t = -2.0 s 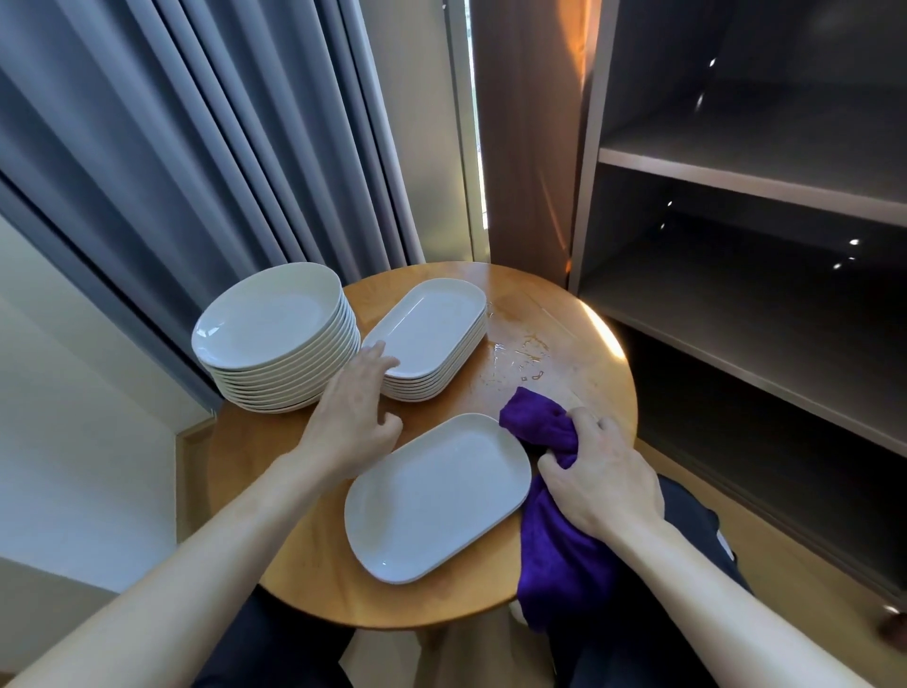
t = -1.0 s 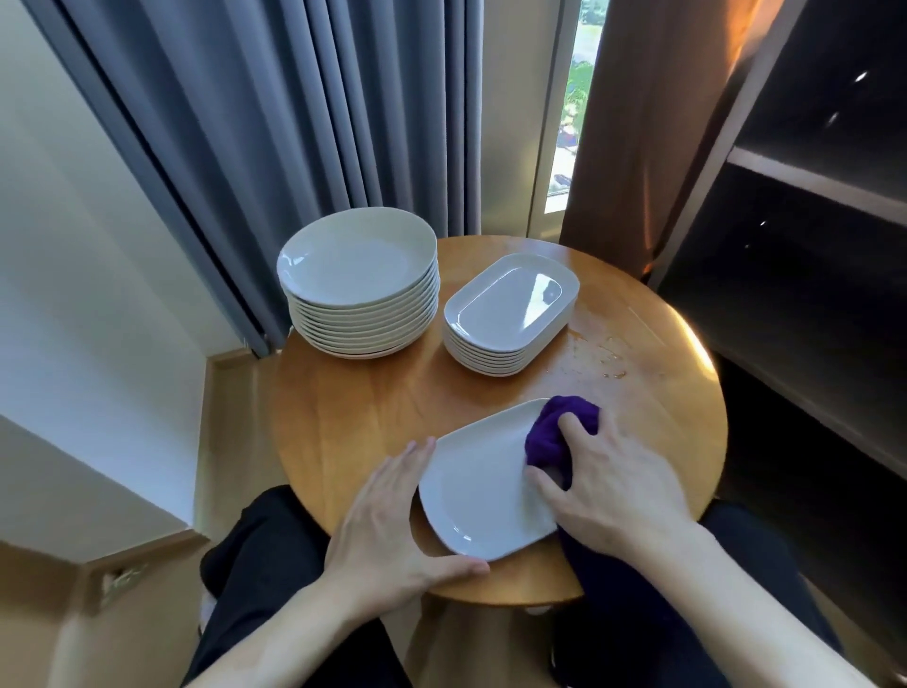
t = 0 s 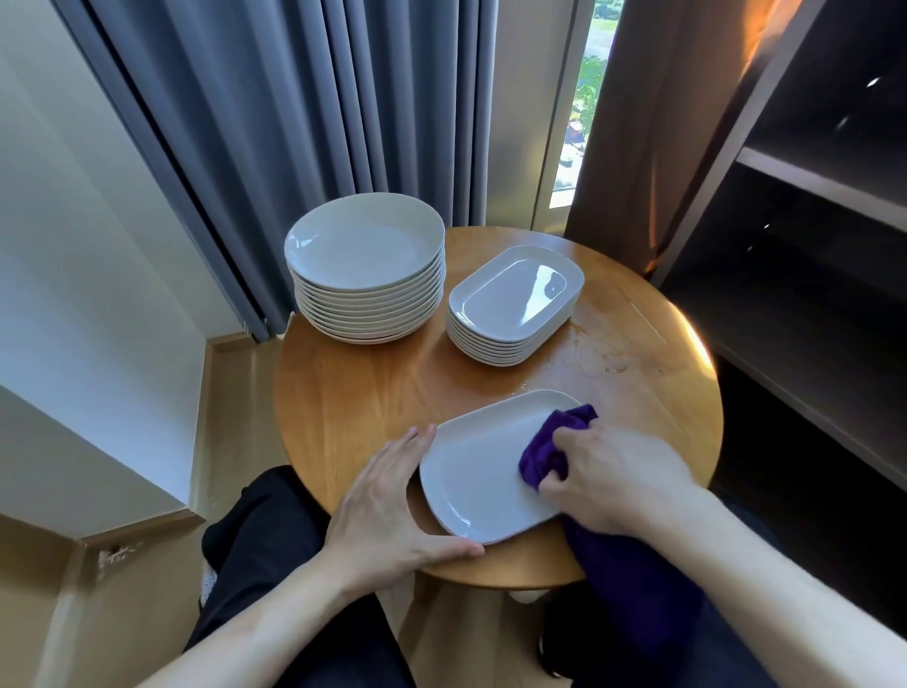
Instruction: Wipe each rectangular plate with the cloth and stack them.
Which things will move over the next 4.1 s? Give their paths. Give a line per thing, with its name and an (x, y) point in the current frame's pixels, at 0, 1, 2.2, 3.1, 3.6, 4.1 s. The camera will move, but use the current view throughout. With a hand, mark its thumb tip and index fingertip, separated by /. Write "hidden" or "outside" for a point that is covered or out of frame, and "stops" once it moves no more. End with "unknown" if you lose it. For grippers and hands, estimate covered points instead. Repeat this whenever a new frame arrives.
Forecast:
purple cloth: (558, 447) (520, 443) (562, 469) (638, 442) (643, 445) (658, 444)
white rectangular plate: (499, 465) (474, 471) (500, 467) (523, 456) (540, 448) (519, 429)
right hand: (537, 461)/(559, 460) (508, 452)/(541, 429) (545, 516)/(557, 455) (615, 463)/(652, 422) (613, 462)/(653, 423) (630, 453)/(663, 426)

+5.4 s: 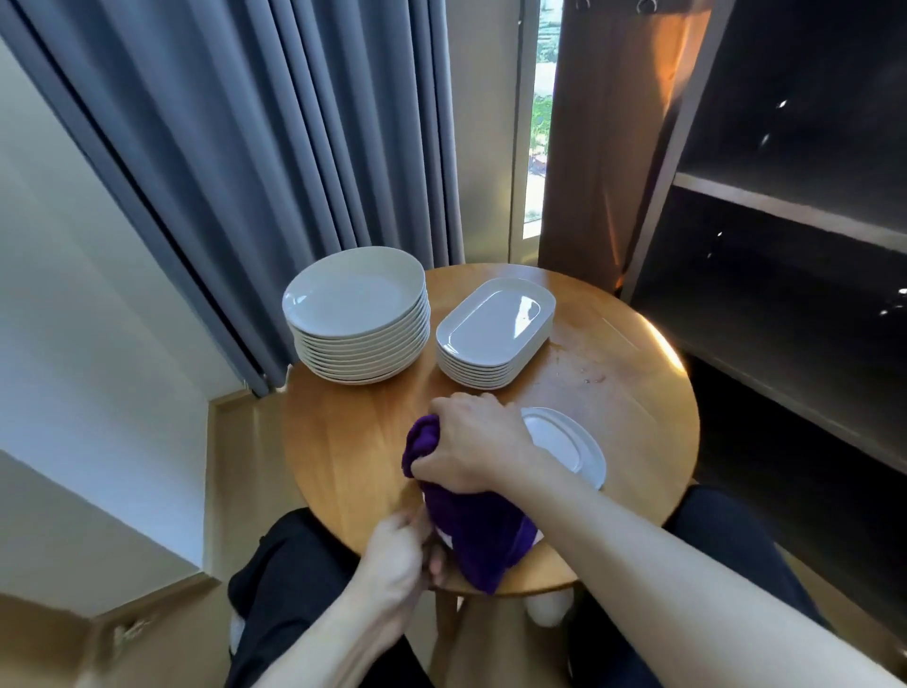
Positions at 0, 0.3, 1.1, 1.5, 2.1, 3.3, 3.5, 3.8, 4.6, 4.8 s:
purple cloth: (475, 518) (552, 467) (496, 470) (600, 443) (601, 440) (602, 440) (601, 439) (601, 440) (585, 453) (524, 443)
white rectangular plate: (546, 447) (495, 491) (471, 494) (495, 482) (480, 432) (495, 314) stops
white rectangular plate: (595, 468) (595, 468) (595, 468) (595, 468) (595, 468) (595, 468) (595, 468) (595, 468) (479, 476) (459, 486)
left hand: (428, 515)/(445, 531) (430, 497)/(457, 519) (456, 506)/(460, 526) (459, 525)/(454, 524) (459, 456)/(454, 421) (458, 395)/(484, 341) (469, 390)/(484, 328) (509, 466)/(466, 416) (470, 567)/(395, 443) (472, 573)/(396, 446)
right hand: (417, 464)/(438, 437) (503, 412)/(517, 398) (494, 518)/(502, 474) (587, 449)/(607, 436) (588, 449)/(609, 424) (589, 445)/(610, 415) (587, 445)/(610, 414) (589, 445)/(611, 415) (578, 439)/(590, 419) (502, 464)/(536, 438)

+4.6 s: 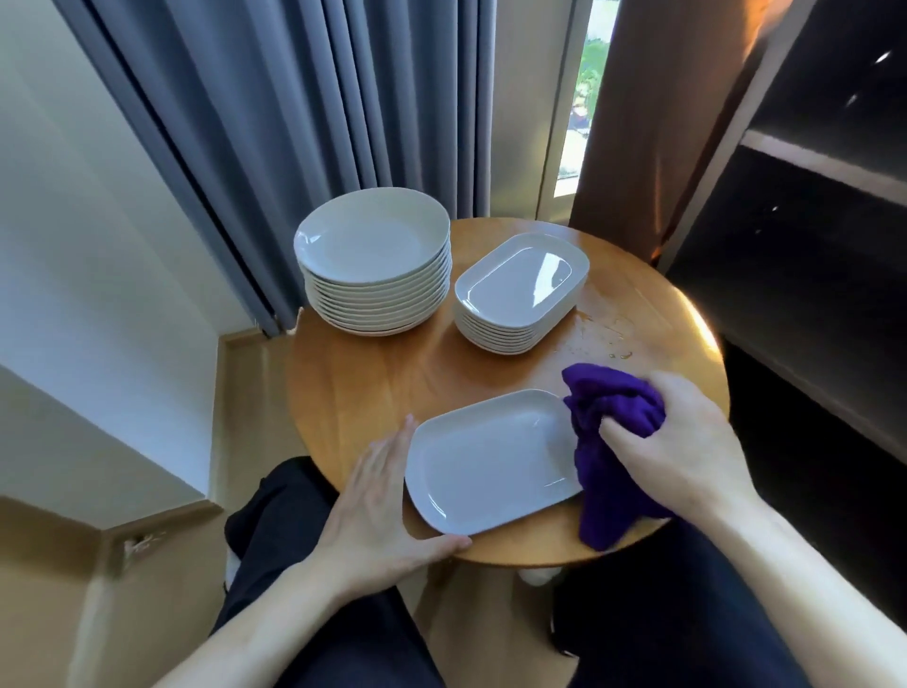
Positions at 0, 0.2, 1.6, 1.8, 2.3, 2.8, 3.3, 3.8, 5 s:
purple cloth: (607, 440) (540, 422) (535, 436) (512, 428) (537, 476) (548, 456) (616, 445) (626, 440) (462, 460)
white rectangular plate: (496, 461) (481, 470) (476, 466) (459, 468) (525, 431) (481, 467) (499, 468) (472, 426) (542, 428)
left hand: (473, 544)/(405, 409) (474, 549)/(406, 412) (468, 542)/(420, 423) (469, 546)/(419, 421) (449, 535)/(425, 421) (465, 539)/(437, 439) (468, 538)/(453, 452) (407, 410)/(422, 455) (460, 484)/(463, 444)
right hand: (601, 424)/(617, 405) (516, 441)/(553, 417) (513, 444)/(542, 453) (494, 426)/(517, 435) (407, 483)/(430, 490) (512, 496)/(538, 442) (599, 461)/(611, 430) (616, 448)/(630, 422) (454, 521)/(470, 461)

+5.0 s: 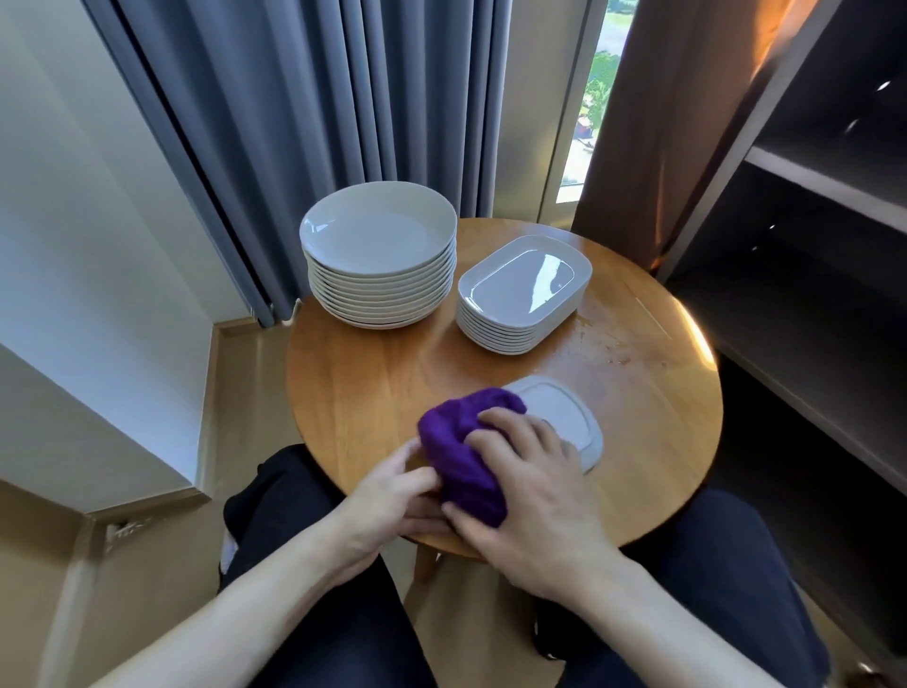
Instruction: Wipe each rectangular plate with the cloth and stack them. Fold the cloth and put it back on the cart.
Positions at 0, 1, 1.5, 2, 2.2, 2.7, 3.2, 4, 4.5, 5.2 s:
purple cloth: (461, 447) (552, 405) (549, 453) (586, 373) (595, 342) (651, 370) (495, 458) (583, 385) stops
white rectangular plate: (546, 418) (504, 453) (487, 450) (416, 427) (415, 415) (385, 348) (397, 339) (498, 284) (526, 279) (523, 276)
left hand: (457, 471)/(461, 433) (462, 487)/(445, 469) (445, 491)/(434, 464) (357, 423)/(359, 412) (347, 421)/(351, 405) (314, 374)/(315, 357) (333, 378)/(327, 357) (455, 319)/(461, 294) (469, 329)/(500, 323) (461, 436)/(485, 399)
right hand: (450, 507)/(468, 449) (532, 370)/(558, 370) (527, 477)/(563, 451) (579, 386)/(598, 352) (584, 343)/(604, 315) (559, 362)/(564, 337) (398, 499)/(399, 450) (566, 399)/(583, 375) (569, 396)/(584, 374) (565, 392)/(591, 365)

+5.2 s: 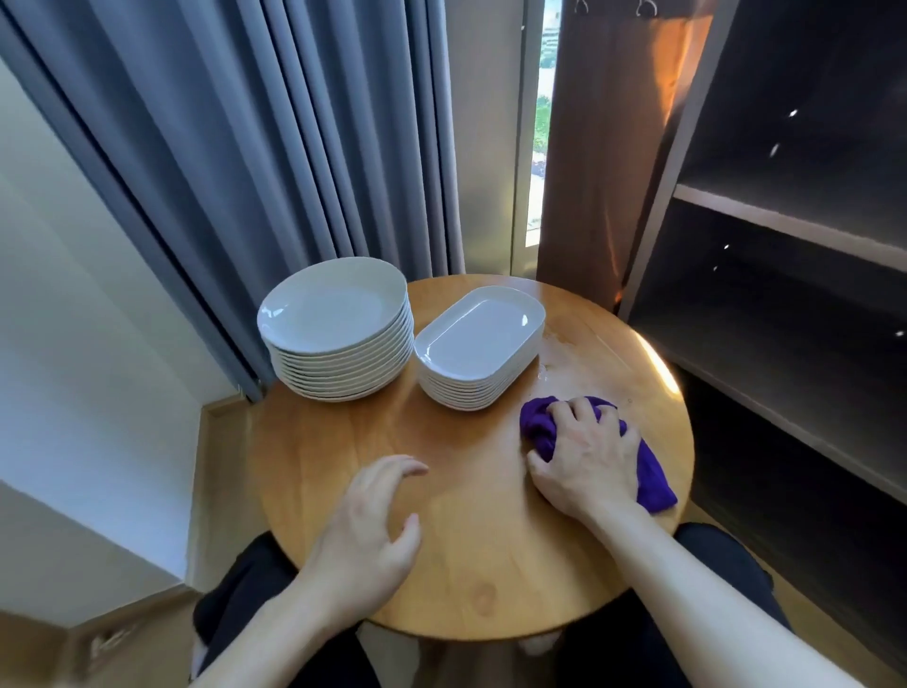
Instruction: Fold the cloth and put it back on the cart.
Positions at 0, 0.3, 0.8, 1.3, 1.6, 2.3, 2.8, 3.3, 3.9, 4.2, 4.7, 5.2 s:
purple cloth: (544, 428) (499, 469) (433, 589) (425, 575) (407, 495) (395, 535) (407, 528) (406, 530) (428, 579) (426, 539) (430, 541) (432, 504)
left hand: (416, 512)/(436, 469) (381, 527)/(402, 508) (401, 571)/(406, 479) (398, 523)/(412, 497) (377, 448)/(379, 421) unknown
right hand: (527, 445)/(552, 412) (486, 489)/(507, 469) (435, 530)/(415, 509) (436, 517)/(434, 500) (449, 445)/(441, 434) (426, 467)/(417, 480) (467, 408)/(442, 386) (467, 526)/(483, 433) (460, 582)/(499, 480) (467, 567)/(468, 460) (494, 464)/(496, 443) (492, 504)/(498, 481)

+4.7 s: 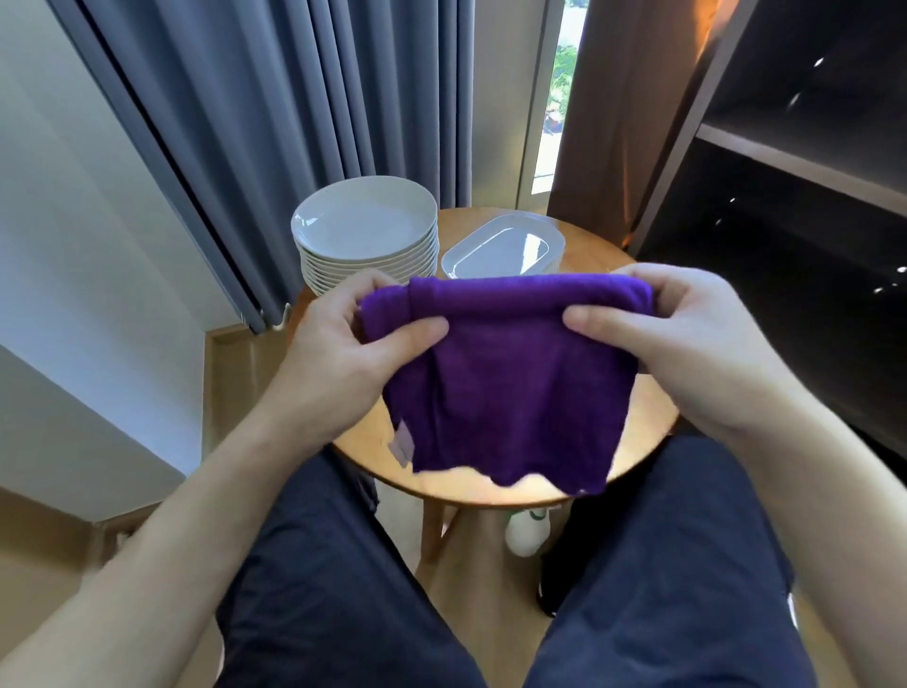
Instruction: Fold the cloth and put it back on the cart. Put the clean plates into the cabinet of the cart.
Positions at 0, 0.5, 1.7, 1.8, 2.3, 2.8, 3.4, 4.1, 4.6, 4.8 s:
purple cloth: (507, 376) (488, 373) (484, 457) (485, 459) (688, 294) outside outside outside hidden hidden
left hand: (441, 326)/(420, 313) (434, 359)/(415, 339) (476, 414)/(445, 374) (469, 416)/(444, 389) (641, 278)/(639, 261) outside outside outside (542, 90)/(560, 78) (478, 217)/(487, 219)
right hand: (569, 313)/(568, 301) (543, 371)/(549, 353) (525, 439)/(522, 407) (534, 435)/(527, 407) (770, 298)/(760, 248) outside outside outside (688, 54)/(676, 42) (594, 184)/(584, 176)

